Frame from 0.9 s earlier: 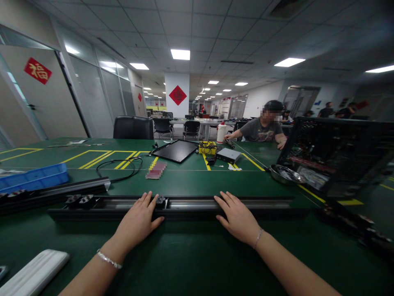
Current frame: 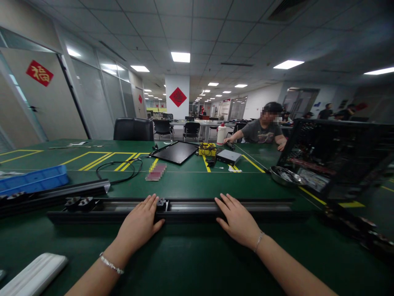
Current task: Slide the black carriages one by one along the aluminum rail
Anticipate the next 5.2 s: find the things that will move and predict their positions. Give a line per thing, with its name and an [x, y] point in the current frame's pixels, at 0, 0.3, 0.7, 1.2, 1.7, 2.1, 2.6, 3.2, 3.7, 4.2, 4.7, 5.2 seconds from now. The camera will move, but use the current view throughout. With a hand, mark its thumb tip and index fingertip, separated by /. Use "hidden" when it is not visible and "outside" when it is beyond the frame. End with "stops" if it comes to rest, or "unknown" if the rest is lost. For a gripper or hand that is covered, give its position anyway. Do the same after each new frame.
black carriage with metal top: [162, 204] [162, 203] [163, 203] [163, 203] [163, 203] [166, 203] [167, 203] [169, 203] [170, 203] [171, 204] stops
left hand: [161, 219]/[158, 199] [160, 219]/[158, 199] [160, 218]/[159, 200] [159, 218]/[159, 199] [160, 219]/[160, 202] [162, 220]/[163, 203] [161, 223]/[165, 205] [162, 224]/[167, 210] [163, 224]/[168, 209] [164, 224]/[169, 208] [165, 225]/[170, 207] [166, 226]/[171, 206]

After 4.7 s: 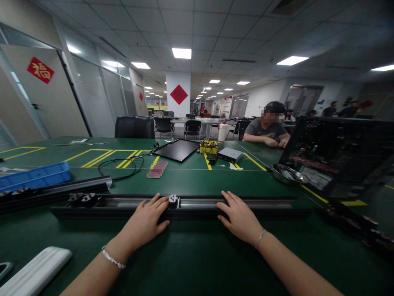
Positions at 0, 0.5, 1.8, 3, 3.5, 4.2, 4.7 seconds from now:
black carriage with metal top: [174, 201] [176, 201] [181, 201] [184, 201] [184, 201] [185, 201] [187, 201]
left hand: [166, 221]/[171, 204] [168, 222]/[172, 202] [172, 225]/[177, 202] [173, 225]/[180, 201] [172, 225]/[180, 202] [174, 224]/[183, 203] [174, 222]/[184, 203]
right hand: [221, 216]/[217, 207] [220, 216]/[217, 206] [220, 216]/[217, 206] [196, 222]/[189, 203] [196, 221]/[188, 204] [197, 220]/[189, 205] [199, 218]/[191, 205]

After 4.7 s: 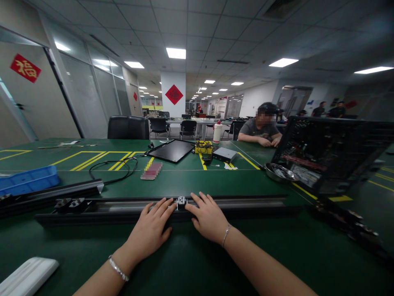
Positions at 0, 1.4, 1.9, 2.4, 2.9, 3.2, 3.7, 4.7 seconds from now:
black carriage with metal top: [181, 202] [184, 203] [184, 202] [185, 203] [188, 203] [190, 202] [189, 203] [193, 202]
right hand: [193, 219]/[185, 207] [196, 219]/[188, 207] [196, 217]/[188, 208] [198, 218]/[189, 207] [203, 216]/[192, 207] [203, 215]/[193, 207] stops

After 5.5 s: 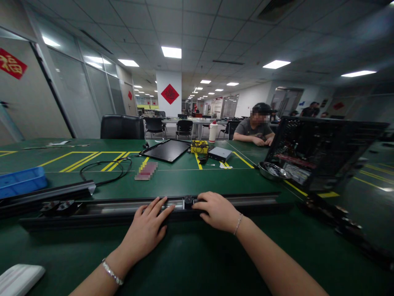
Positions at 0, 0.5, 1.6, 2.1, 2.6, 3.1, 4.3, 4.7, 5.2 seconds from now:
black carriage with metal top: [189, 202] [189, 202] [191, 202] [191, 202] [191, 201] [194, 201] [200, 201] [200, 201] [204, 201]
right hand: [201, 215]/[193, 207] [202, 213]/[194, 208] [203, 213]/[195, 208] [202, 212]/[196, 208] [203, 211]/[196, 208] [203, 212]/[198, 209] [206, 212]/[206, 210] [206, 208]/[208, 211] [209, 205]/[214, 212]

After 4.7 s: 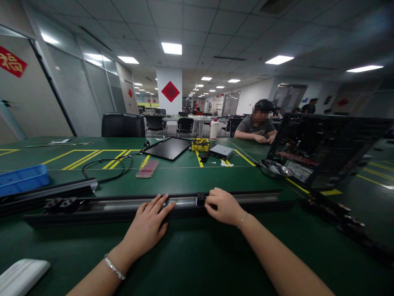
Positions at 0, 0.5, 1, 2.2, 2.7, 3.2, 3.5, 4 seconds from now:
black carriage with metal top: [201, 199] [205, 198] [205, 198] [208, 199] [210, 199] [210, 198] [211, 197] [214, 197]
right hand: [207, 206]/[209, 209] [210, 203]/[215, 210] [211, 203]/[216, 209] [220, 213]/[214, 205] [215, 202]/[217, 207] [215, 203]/[217, 204] [214, 201]/[215, 193] [213, 197]/[211, 194]

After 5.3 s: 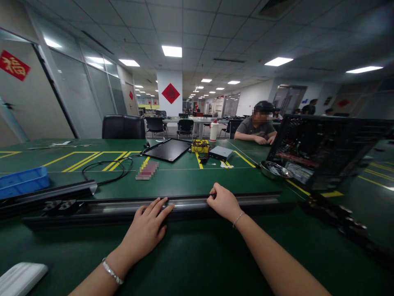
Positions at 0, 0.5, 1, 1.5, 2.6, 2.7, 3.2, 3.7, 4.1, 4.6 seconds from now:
black carriage with metal top: [213, 197] [215, 197] [215, 197] [216, 196] [222, 196] [222, 196] [223, 196] [224, 196] [228, 197] [229, 196]
right hand: [212, 197]/[213, 196] [212, 195]/[215, 196] [213, 194]/[214, 196] [215, 194]/[215, 196] [218, 196]/[222, 196] [218, 196]/[222, 196] [219, 196]/[221, 195] [220, 195]/[222, 193] [223, 196]/[227, 192] [224, 195]/[228, 189]

